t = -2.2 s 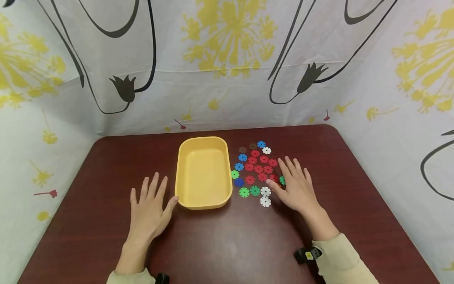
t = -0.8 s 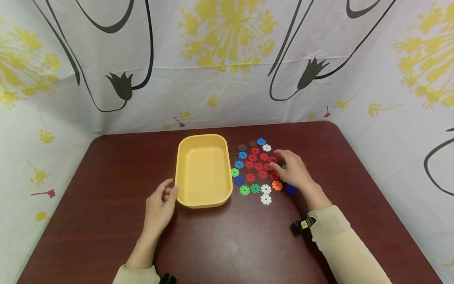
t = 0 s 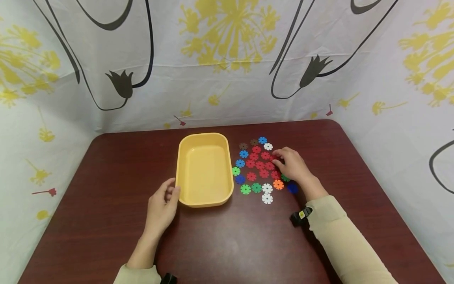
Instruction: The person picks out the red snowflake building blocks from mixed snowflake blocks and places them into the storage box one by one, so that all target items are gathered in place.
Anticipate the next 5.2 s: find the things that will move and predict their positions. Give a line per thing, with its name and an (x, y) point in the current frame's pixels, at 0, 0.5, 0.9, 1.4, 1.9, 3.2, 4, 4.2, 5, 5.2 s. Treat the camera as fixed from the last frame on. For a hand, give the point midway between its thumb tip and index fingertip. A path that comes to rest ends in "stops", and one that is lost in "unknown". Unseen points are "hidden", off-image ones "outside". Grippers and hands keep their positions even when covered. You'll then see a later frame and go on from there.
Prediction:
red snowflake block: (274, 158) (274, 157) (275, 159) (278, 159) (280, 158) (267, 148) (254, 147) (250, 147) (233, 147) (228, 145)
right hand: (277, 158) (279, 157) (280, 159) (282, 158) (281, 158) (267, 150) (254, 148) (250, 147) (233, 148) (229, 147)

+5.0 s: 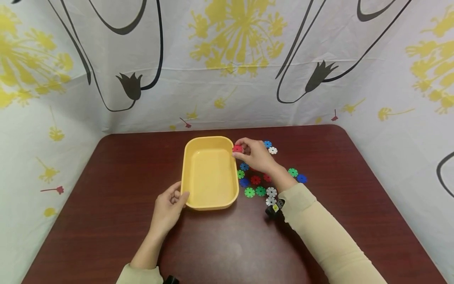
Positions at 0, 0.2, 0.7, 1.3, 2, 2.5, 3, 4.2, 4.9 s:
red snowflake block: (238, 149) (233, 148) (228, 147) (219, 147) (212, 147) (207, 147) (206, 149) (200, 159) (200, 159)
right hand: (238, 150) (234, 149) (228, 148) (219, 148) (211, 147) (207, 148) (206, 149) (204, 157) (225, 144)

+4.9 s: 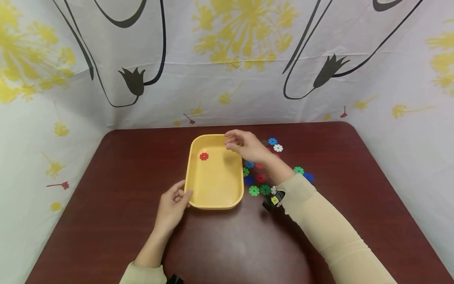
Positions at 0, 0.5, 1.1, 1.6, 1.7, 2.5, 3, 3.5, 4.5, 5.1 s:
red snowflake block: (261, 178) (261, 178) (261, 178) (261, 178) (261, 178) (261, 178) (261, 178) (263, 175) (259, 162) (239, 155)
right hand: (229, 141) (252, 144) (261, 169) (264, 177) (263, 177) (265, 179) (266, 180) (266, 179) (260, 165) (241, 157)

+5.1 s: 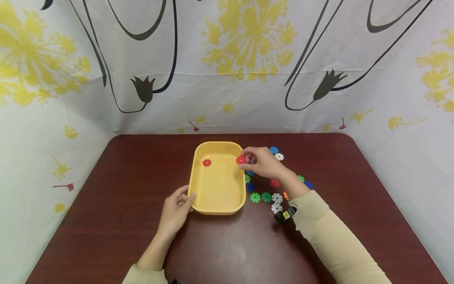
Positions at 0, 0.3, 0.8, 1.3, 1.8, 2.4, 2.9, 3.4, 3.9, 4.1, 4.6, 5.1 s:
red snowflake block: (241, 160) (229, 159) (219, 161) (212, 162) (208, 165) (208, 170) stops
right hand: (243, 162) (231, 162) (221, 163) (214, 165) (210, 167) (210, 172) (211, 169) (211, 171) (216, 160) (223, 156) (244, 151) (253, 154)

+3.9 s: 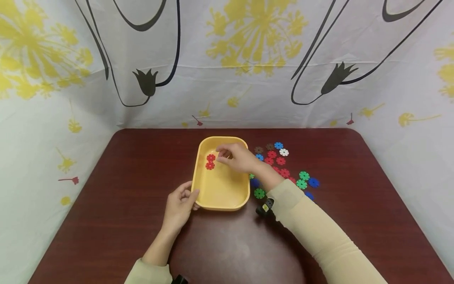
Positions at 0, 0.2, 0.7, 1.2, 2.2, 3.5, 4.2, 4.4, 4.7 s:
right hand: (220, 156) (226, 152) (248, 147) (258, 150) (267, 166) (267, 169) stops

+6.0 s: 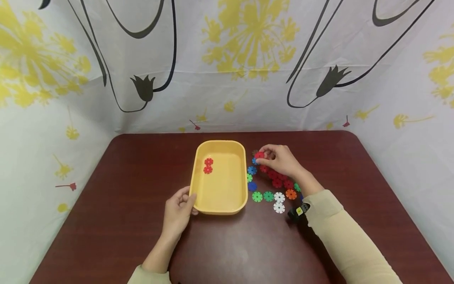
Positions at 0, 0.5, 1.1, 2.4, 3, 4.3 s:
red snowflake block: (260, 156) (251, 152) (240, 153) (222, 155) (212, 162) (208, 174)
right hand: (261, 158) (253, 155) (243, 155) (223, 157) (214, 165) (210, 177)

